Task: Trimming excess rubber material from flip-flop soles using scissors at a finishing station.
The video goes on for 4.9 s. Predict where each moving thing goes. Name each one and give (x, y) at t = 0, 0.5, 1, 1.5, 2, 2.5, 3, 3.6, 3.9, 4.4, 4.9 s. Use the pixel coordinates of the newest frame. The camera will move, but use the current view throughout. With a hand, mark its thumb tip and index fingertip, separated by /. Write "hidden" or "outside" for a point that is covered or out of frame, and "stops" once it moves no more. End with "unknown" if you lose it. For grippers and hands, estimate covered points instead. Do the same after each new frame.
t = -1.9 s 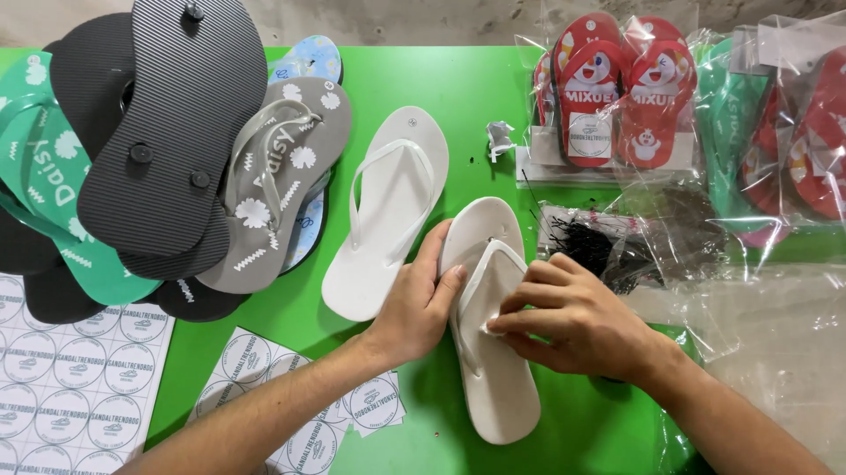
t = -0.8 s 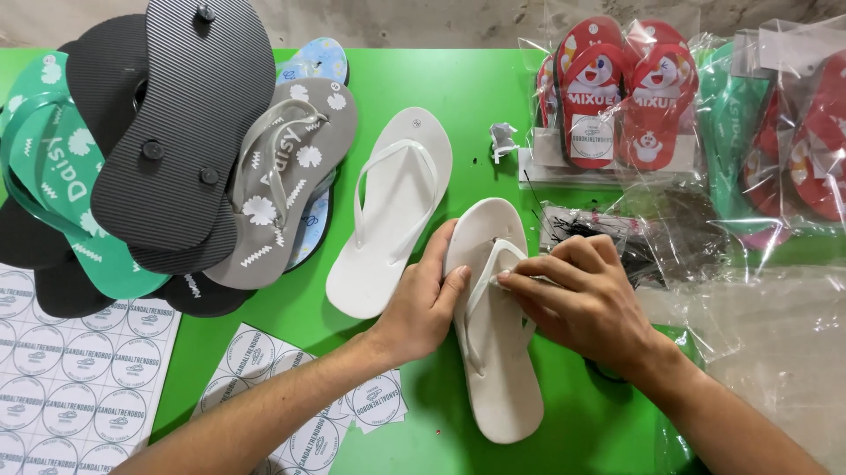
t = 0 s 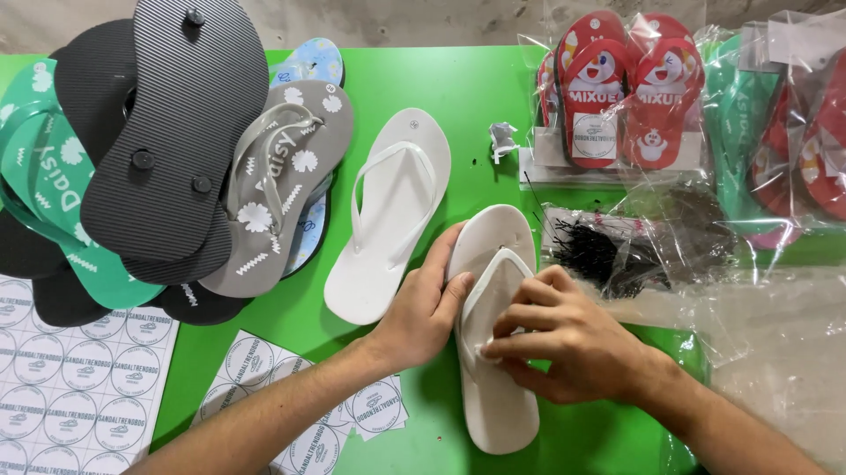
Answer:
crumpled white tissue: (488, 351) (486, 350) (490, 347) (487, 354) (491, 343) (488, 346) (489, 381) (487, 414) (486, 359) (483, 344) (494, 324)
right hand: (493, 360)/(483, 354) (492, 357)/(481, 353) (494, 355)/(484, 351) (494, 360)/(482, 358) (498, 350)/(487, 348) (496, 354)/(486, 350) (494, 386)/(497, 393) (496, 420)/(494, 424) (492, 367)/(484, 364) (489, 345)/(484, 345) (500, 336)/(495, 329)

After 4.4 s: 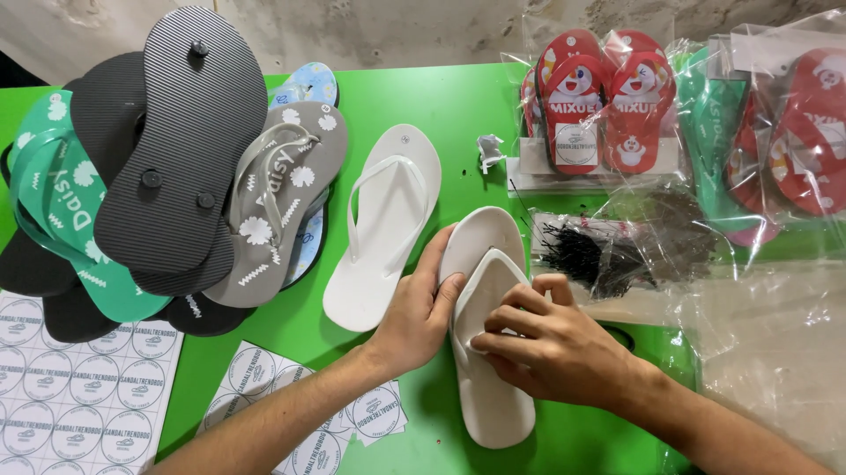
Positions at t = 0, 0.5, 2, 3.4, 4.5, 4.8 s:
crumpled white tissue: (475, 344) (484, 324) (481, 383) (474, 339) (482, 313) (484, 306)
right hand: (480, 345)/(476, 345) (490, 335)/(485, 329) (492, 386)/(493, 391) (486, 348)/(475, 342) (497, 433)/(506, 444) (496, 315)/(486, 307)

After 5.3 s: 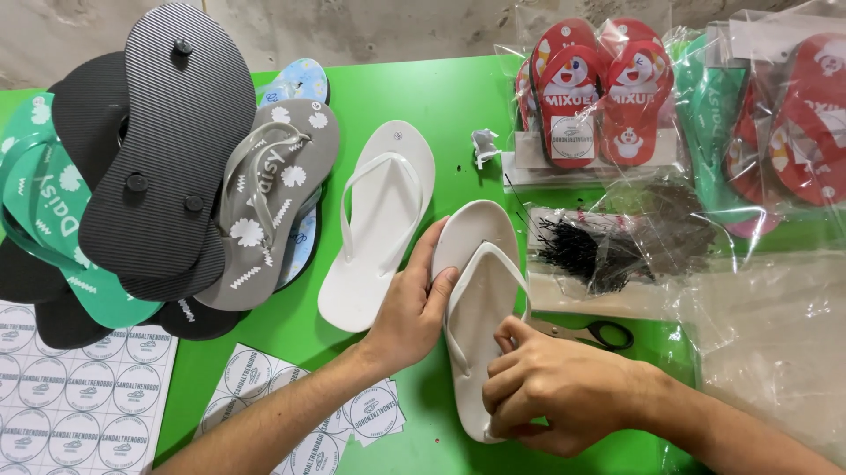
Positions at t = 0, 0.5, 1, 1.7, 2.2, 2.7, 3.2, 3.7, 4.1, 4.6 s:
crumpled white tissue: (473, 327) (469, 348) (467, 326) (475, 295) (477, 297) (479, 300) (479, 382) (492, 429) (498, 455) (560, 400)
right hand: (503, 433)/(505, 443) (480, 354)/(470, 351) (479, 338)/(471, 328) (489, 308)/(482, 295) (499, 440)/(506, 447) (490, 311)/(483, 299) (490, 393)/(488, 391) (499, 432)/(505, 443) (503, 456)/(514, 466) (495, 343)/(497, 330)

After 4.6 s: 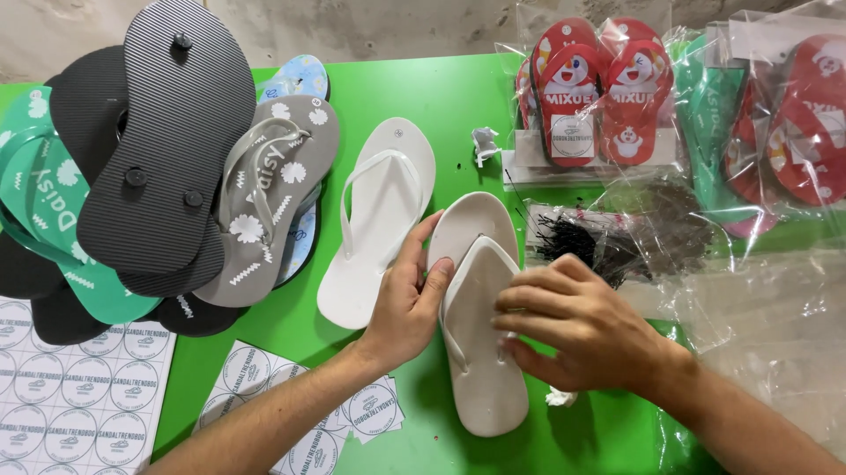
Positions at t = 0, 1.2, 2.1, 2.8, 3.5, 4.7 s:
left hand: (447, 261)/(441, 216) (444, 262)/(446, 221) (440, 258)/(439, 216) (434, 256)/(434, 215) stops
right hand: (495, 340)/(497, 327) (480, 324)/(462, 287) (497, 444)/(485, 433) (493, 388)/(476, 374) (507, 448)/(479, 439) (554, 298)/(531, 246)

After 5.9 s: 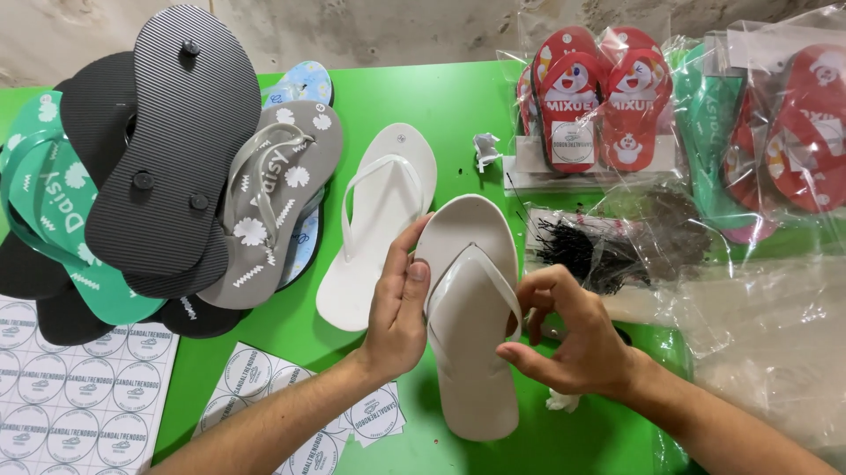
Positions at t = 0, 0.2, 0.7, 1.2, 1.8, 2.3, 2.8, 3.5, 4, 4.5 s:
white flip-flop: (472, 317) (481, 311) (488, 326) (487, 343) (484, 349) (509, 362) (485, 353) (489, 366) (491, 364) (482, 351)
left hand: (419, 263)/(430, 220) (491, 323)/(424, 212) (441, 288)/(437, 221) (493, 343)/(443, 214) (441, 278)/(448, 224) (477, 325)/(464, 236) (458, 286)/(460, 229) (452, 288)/(466, 237) (467, 299)/(472, 241) (448, 286)/(469, 244)
right hand: (500, 349)/(520, 300) (498, 326)/(530, 259) (549, 282)/(529, 230) (533, 295)/(536, 216) (522, 327)/(516, 228) (541, 277)/(522, 240) (502, 335)/(512, 233) (543, 284)/(535, 241) (518, 299)/(517, 241) (531, 289)/(530, 230)

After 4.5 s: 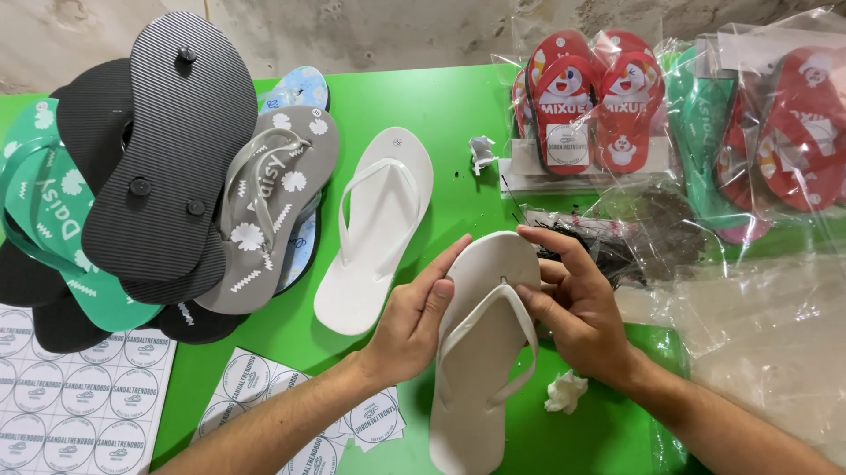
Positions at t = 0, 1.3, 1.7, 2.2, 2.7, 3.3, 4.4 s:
white flip-flop: (377, 231) (377, 231) (377, 231) (377, 231) (377, 231) (386, 228) (503, 423)
left hand: (443, 287)/(464, 245) (461, 308)/(463, 243) (459, 302)/(463, 242) (443, 290)/(464, 248) (456, 281)/(476, 248) (381, 234)/(349, 179) (470, 346)/(476, 318)
right hand: (527, 290)/(524, 231) (546, 281)/(523, 223) (547, 271)/(519, 229) (532, 294)/(513, 235) (528, 296)/(520, 237) (550, 273)/(527, 236) (554, 275)/(552, 209)

